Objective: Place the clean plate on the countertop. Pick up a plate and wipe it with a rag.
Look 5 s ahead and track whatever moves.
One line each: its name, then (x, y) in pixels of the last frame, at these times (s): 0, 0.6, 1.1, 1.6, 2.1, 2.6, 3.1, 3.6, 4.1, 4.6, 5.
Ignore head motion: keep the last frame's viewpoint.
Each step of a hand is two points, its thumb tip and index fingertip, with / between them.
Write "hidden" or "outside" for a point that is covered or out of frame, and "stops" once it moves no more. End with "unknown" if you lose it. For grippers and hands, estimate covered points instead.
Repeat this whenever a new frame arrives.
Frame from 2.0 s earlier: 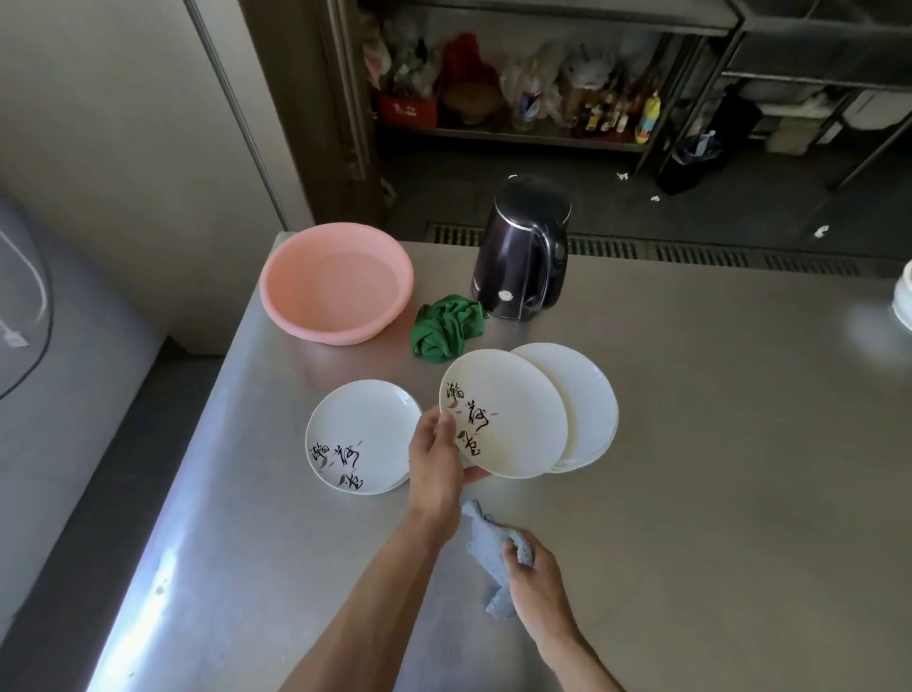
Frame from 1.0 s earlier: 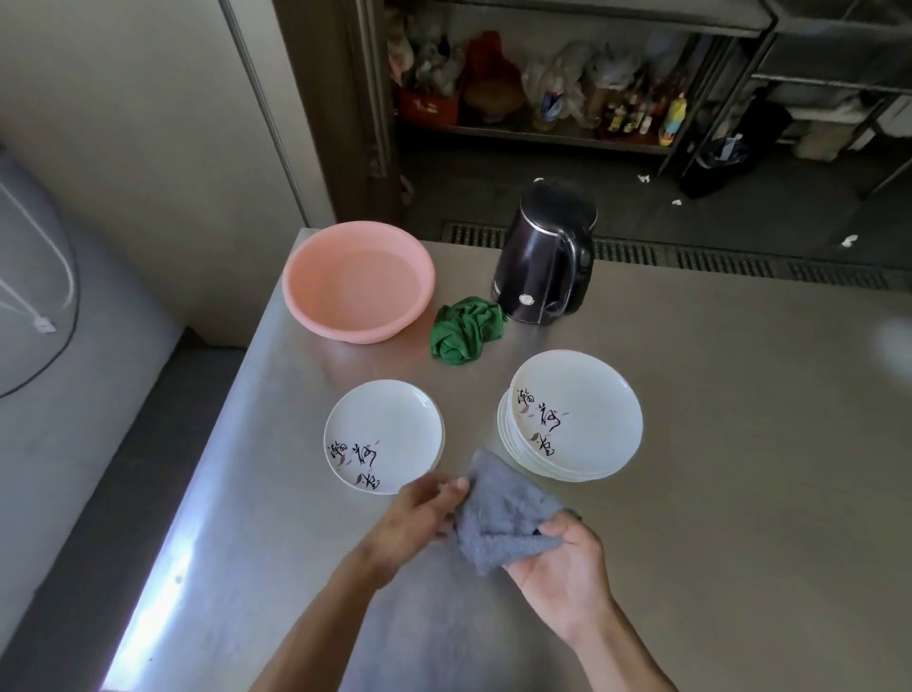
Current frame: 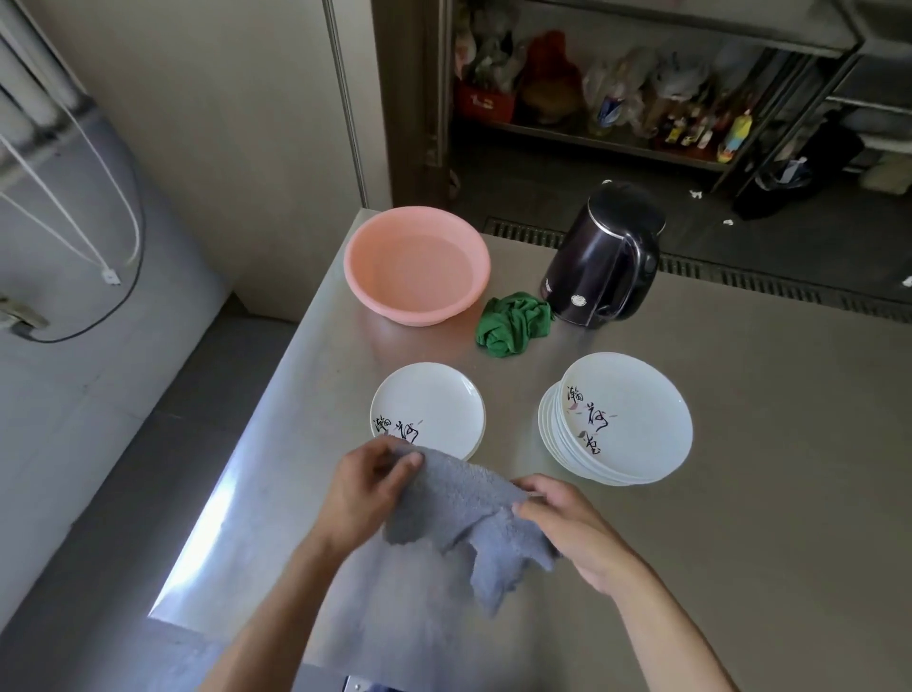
blue-gray rag: (467, 514) (469, 510) (467, 520) (512, 490) (488, 415) (502, 439) (555, 521) (561, 529) (556, 518) (505, 519) (505, 523)
white plate with calligraphy: (426, 412) (426, 412) (426, 412) (426, 412) (427, 414) (429, 421) (536, 554) (544, 563) (533, 555) (537, 561) (530, 544)
left hand: (419, 456)/(417, 467) (453, 484)/(454, 485) (462, 464)/(453, 487) (372, 435)/(360, 424) (379, 429)/(383, 419) (385, 429)/(379, 410) (488, 520)/(506, 503) (490, 532)/(509, 515) (478, 530)/(504, 512) (481, 546)/(508, 530) (486, 559)/(476, 557)
right hand: (519, 508)/(503, 501) (492, 503)/(489, 515) (479, 505)/(445, 477) (528, 468)/(494, 476) (474, 429)/(473, 431) (515, 419)/(501, 431) (534, 552)/(538, 503) (531, 557)/(538, 504) (530, 536)/(530, 497) (496, 549)/(497, 503) (501, 547)/(511, 505)

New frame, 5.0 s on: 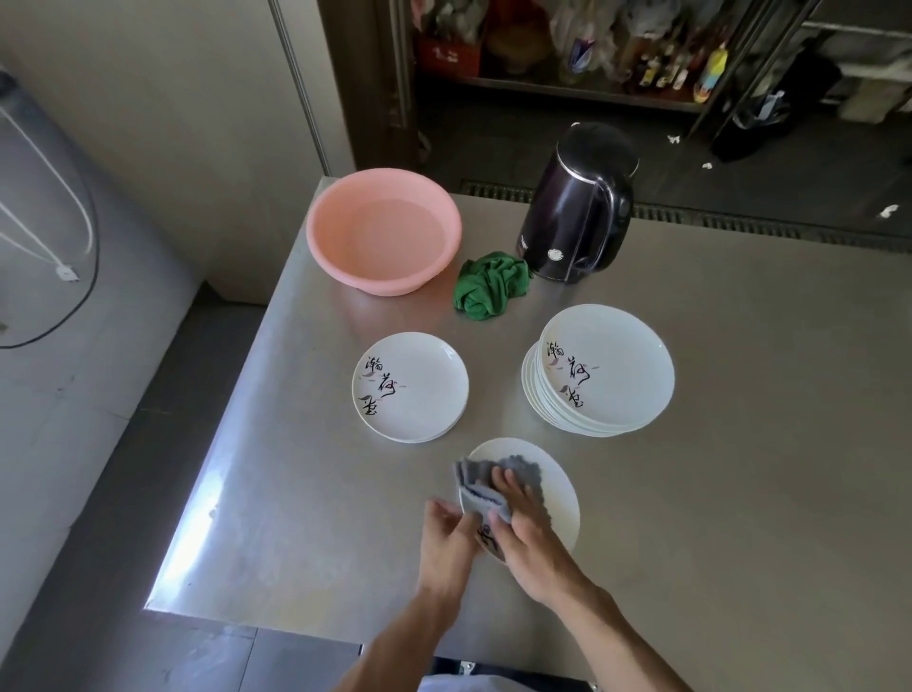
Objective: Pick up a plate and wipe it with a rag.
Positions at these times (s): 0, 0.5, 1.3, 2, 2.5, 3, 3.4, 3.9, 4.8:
blue-gray rag: (494, 484) (546, 472) (545, 467) (507, 475) (557, 471) (549, 497) (532, 502) (630, 480) (520, 500)
white plate with calligraphy: (520, 501) (528, 519) (519, 504) (521, 516) (521, 505) (521, 503) (539, 476) (538, 512) (510, 491)
left hand: (478, 520)/(468, 518) (489, 533)/(499, 476) (478, 524)/(489, 480) (480, 527)/(498, 496) (471, 512)/(472, 483) (481, 516)/(499, 483) (489, 482)/(502, 484) (488, 498)/(491, 502) (468, 486)/(479, 477)
right hand: (492, 506)/(500, 465) (523, 498)/(517, 464) (523, 487)/(526, 458) (500, 497)/(498, 467) (526, 488)/(533, 462) (531, 518)/(534, 483) (529, 518)/(521, 503) (613, 480)/(603, 482) (510, 539)/(498, 495)

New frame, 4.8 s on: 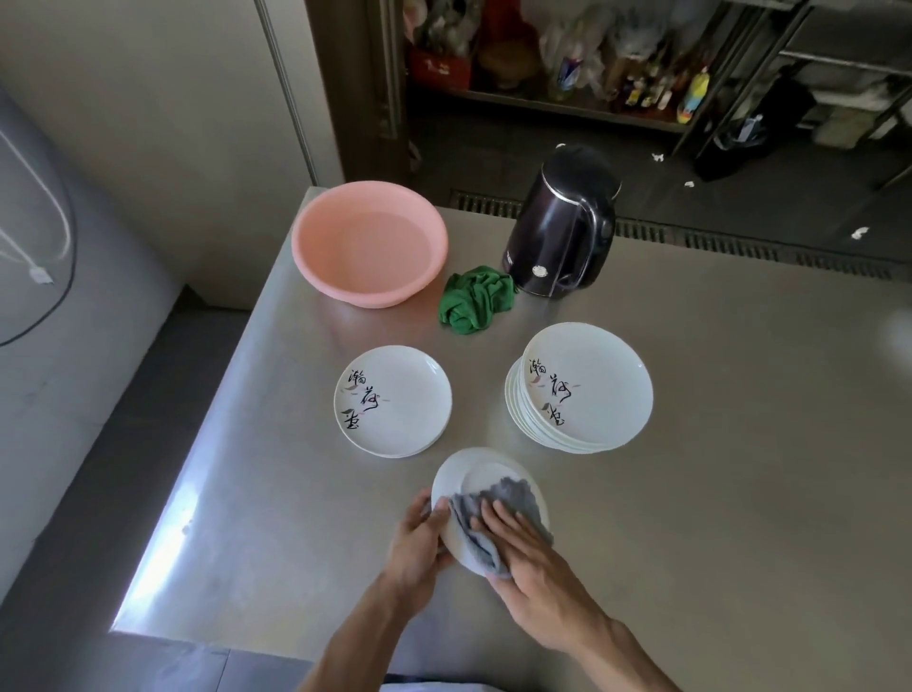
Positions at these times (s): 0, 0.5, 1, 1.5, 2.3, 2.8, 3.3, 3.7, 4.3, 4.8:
blue-gray rag: (499, 518) (490, 479) (536, 476) (492, 496) (467, 509) (497, 477) (515, 469) (481, 480) (508, 466) (472, 476)
white plate with calligraphy: (489, 509) (492, 530) (495, 523) (484, 554) (496, 548) (488, 532) (491, 514) (500, 532) (496, 523) (485, 514)
left hand: (448, 502)/(459, 494) (477, 516)/(478, 499) (479, 535)/(473, 523) (468, 534)/(477, 519) (474, 547)/(475, 520) (473, 535)/(480, 498) (477, 531)/(474, 502) (475, 529)/(479, 506) (470, 519)/(470, 514) (482, 502)/(493, 490)
right hand: (488, 558)/(477, 512) (487, 509)/(485, 463) (528, 487)/(532, 469) (485, 518)/(495, 471) (463, 545)/(445, 504) (493, 499)/(485, 459) (509, 475)/(503, 442) (478, 509)/(465, 473) (506, 481)/(505, 446) (482, 498)/(467, 463)

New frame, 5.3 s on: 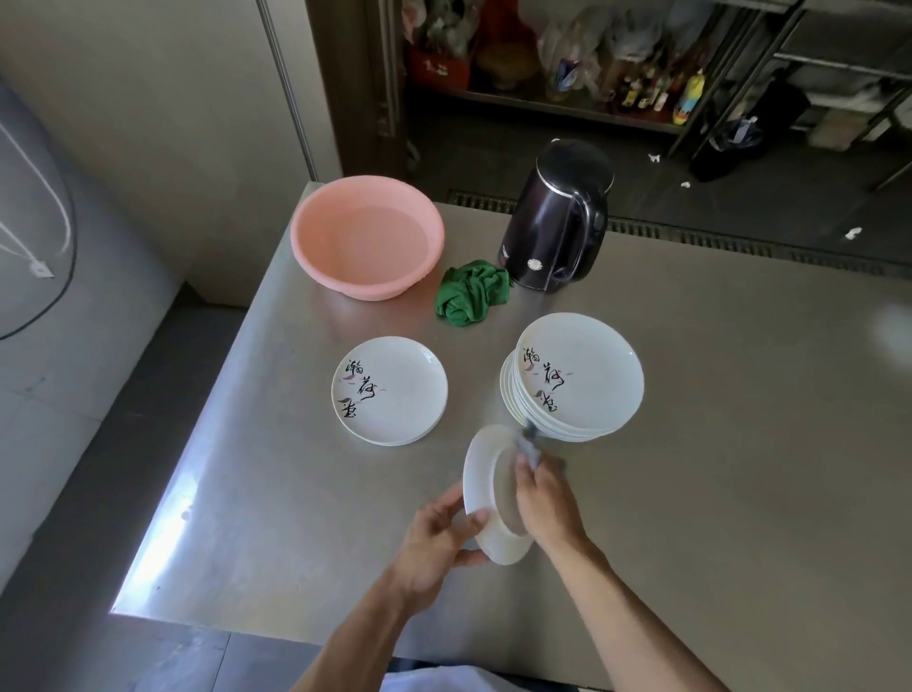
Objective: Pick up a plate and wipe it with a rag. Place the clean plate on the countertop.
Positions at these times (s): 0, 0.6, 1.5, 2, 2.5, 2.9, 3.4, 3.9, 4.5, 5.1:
blue-gray rag: (532, 448) (476, 443) (560, 457) (511, 471) (495, 451) (530, 497) (541, 507) (544, 511) (474, 431) (447, 390)
white plate with calligraphy: (500, 494) (489, 475) (509, 491) (512, 508) (499, 490) (438, 440) (535, 374) (582, 368) stops
left hand: (491, 507)/(492, 479) (485, 505)/(493, 487) (451, 462)/(441, 452) (454, 476)/(480, 476) (431, 468)/(461, 462) (371, 450)/(396, 434) (471, 381)/(485, 370) (532, 401)/(545, 393) (345, 414)/(347, 407) (345, 396)/(343, 394)
right hand: (525, 453)/(517, 435) (475, 465)/(463, 431) (554, 450)/(552, 474) (485, 495)/(481, 455) (462, 489)/(458, 443) (531, 512)/(508, 493) (550, 499)/(534, 507) (555, 488)/(542, 497) (488, 411)/(473, 414) (442, 393)/(439, 391)

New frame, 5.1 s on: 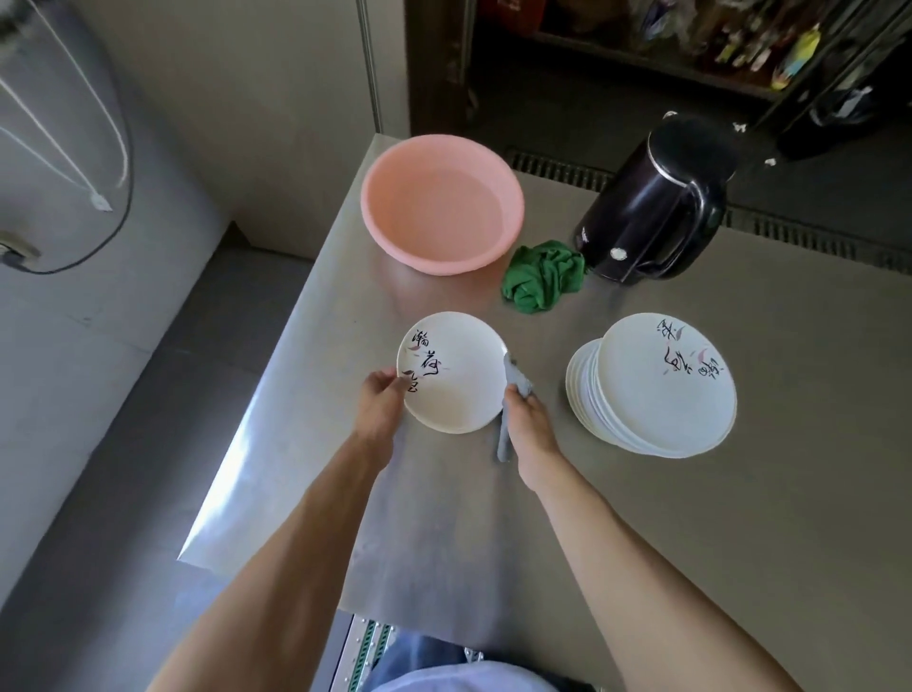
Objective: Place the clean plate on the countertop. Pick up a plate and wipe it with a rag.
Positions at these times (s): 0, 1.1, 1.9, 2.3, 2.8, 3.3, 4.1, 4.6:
blue-gray rag: (514, 385) (616, 571) (639, 529) (615, 525) (583, 525) (647, 530) (642, 530) (611, 521)
white plate with calligraphy: (453, 371) (592, 551) (617, 560) (623, 564) (625, 562) (617, 565) (605, 555) (617, 572)
left hand: (409, 380)/(407, 378) (535, 566)/(552, 512) (570, 571)/(570, 515) (571, 572)/(579, 517) (588, 562)/(559, 552) (572, 580)/(585, 541) (566, 585)/(575, 557) (572, 574)/(588, 543)
right hand: (510, 388)/(504, 384) (588, 616)/(565, 570) (597, 522)/(600, 488) (583, 534)/(576, 494) (581, 539)/(564, 503) (601, 528)/(600, 494) (604, 525)/(601, 497) (581, 536)/(569, 505)

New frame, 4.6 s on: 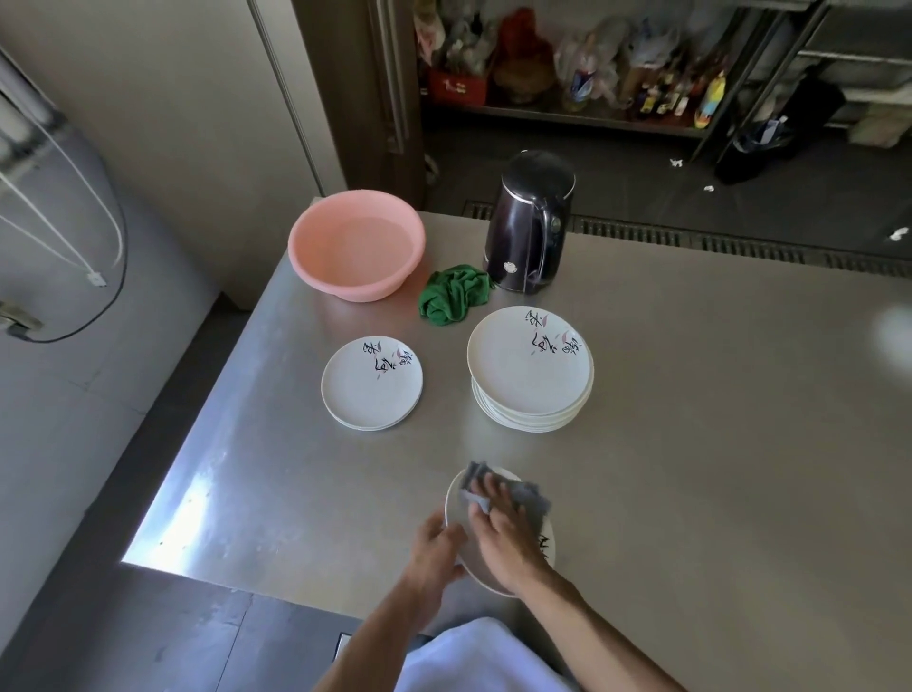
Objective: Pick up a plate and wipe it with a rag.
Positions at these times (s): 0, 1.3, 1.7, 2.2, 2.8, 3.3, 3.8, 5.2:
blue-gray rag: (507, 494) (490, 502) (498, 501) (483, 497) (561, 469) (492, 507) (497, 460) (509, 453)
white plate with calligraphy: (500, 531) (489, 536) (480, 529) (469, 468) (500, 509) (473, 500) (487, 520) (492, 508)
left hand: (460, 536)/(477, 509) (450, 531)/(445, 523) (449, 543)/(468, 513) (437, 469)/(452, 464) (446, 493)/(451, 508) (428, 490)/(441, 498) (454, 509)/(467, 510) (474, 509)/(476, 498)
right hand: (477, 507)/(473, 484) (467, 520)/(466, 488) (473, 520)/(471, 488) (485, 516)/(471, 491) (563, 479)/(550, 461) (482, 543)/(476, 495) (486, 479)/(489, 442) (505, 456)/(504, 437)

